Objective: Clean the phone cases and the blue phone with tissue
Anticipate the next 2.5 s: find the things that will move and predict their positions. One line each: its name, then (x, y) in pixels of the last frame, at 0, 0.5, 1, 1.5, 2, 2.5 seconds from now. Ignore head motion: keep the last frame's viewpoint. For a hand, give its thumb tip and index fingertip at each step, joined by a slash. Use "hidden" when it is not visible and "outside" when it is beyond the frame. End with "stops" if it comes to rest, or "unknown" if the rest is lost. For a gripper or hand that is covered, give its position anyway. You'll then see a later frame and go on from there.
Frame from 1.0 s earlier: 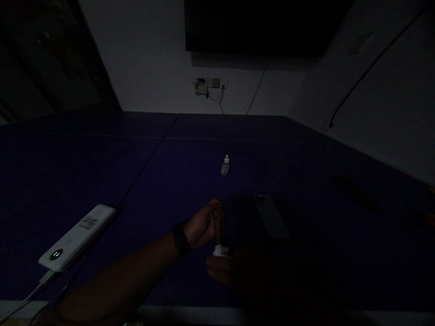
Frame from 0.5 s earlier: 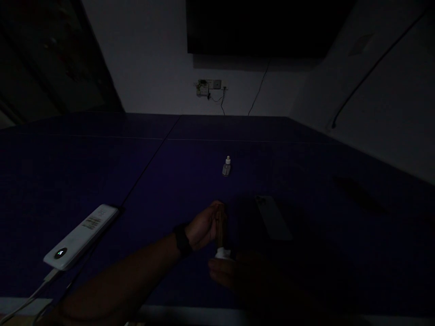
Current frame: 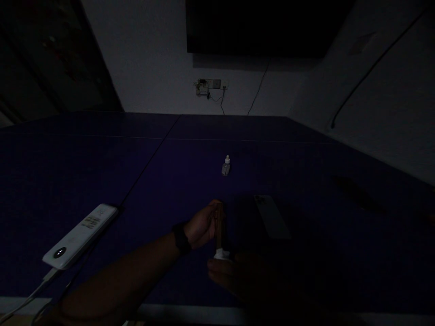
white tissue: (222, 255) (222, 258) (222, 250) (222, 237) (220, 236) (227, 216)
left hand: (222, 207)/(220, 212) (222, 205)/(221, 211) (222, 204)/(221, 211) (222, 204)/(221, 212) (221, 205)/(221, 212) (223, 206)/(230, 212)
right hand: (228, 285)/(207, 275) (230, 290)/(208, 278) (227, 275)/(208, 263) (230, 259)/(209, 248) (226, 255)/(207, 246) (228, 221)/(213, 211)

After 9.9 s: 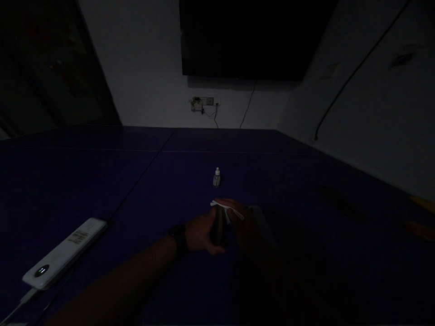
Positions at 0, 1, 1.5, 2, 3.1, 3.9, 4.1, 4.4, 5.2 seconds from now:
clear phone case with brown rim: (220, 226) (217, 230) (218, 229) (218, 225) (217, 224) (206, 224) (201, 218) (200, 222) (201, 217)
white tissue: (226, 210) (222, 229) (222, 218) (224, 211) (231, 251) (302, 233) (302, 216) (296, 209) (263, 203)
left hand: (226, 260)/(227, 215) (228, 255)/(226, 224) (228, 256)/(226, 221) (227, 251)/(223, 217) (224, 249)/(221, 216) (199, 220)/(214, 214) (195, 211)/(211, 212) (194, 216)/(211, 218) (265, 264)/(245, 201)
right hand: (227, 209)/(215, 203) (225, 235)/(211, 222) (226, 223)/(212, 213) (225, 213)/(211, 206) (245, 263)/(228, 252) (307, 235)/(291, 226) (305, 217)/(291, 210) (298, 209)/(284, 204) (266, 206)/(255, 201)

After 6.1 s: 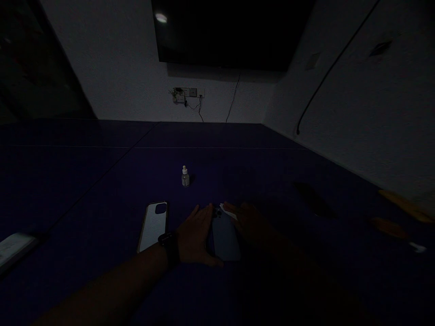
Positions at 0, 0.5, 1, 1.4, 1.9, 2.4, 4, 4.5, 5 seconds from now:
white tissue: (228, 212) (226, 216) (230, 214) (235, 207) (239, 204) (240, 201) stops
blue phone: (225, 235) (225, 235) (225, 235) (225, 235) (225, 235) (227, 235) (231, 223) (229, 230) (227, 236)
right hand: (232, 221)/(221, 210) (232, 224)/(221, 215) (235, 221)/(223, 211) (238, 210)/(227, 203) (241, 207)/(230, 199) (242, 205)/(232, 198) (245, 202)/(235, 195) stops

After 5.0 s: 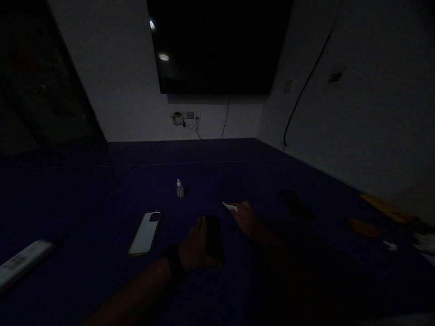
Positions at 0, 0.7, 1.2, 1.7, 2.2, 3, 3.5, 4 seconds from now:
white tissue: (230, 206) (224, 217) (221, 214) (218, 222) (214, 223) (221, 222) (215, 221) hidden
left hand: (221, 270)/(206, 216) (213, 276)/(202, 218) (211, 276)/(205, 215) unknown
right hand: (231, 209)/(222, 204) (227, 223)/(217, 213) (226, 219)/(215, 213) (224, 229)/(211, 222) (221, 234)/(209, 225) (225, 231)/(213, 224) (222, 230)/(212, 222) unknown

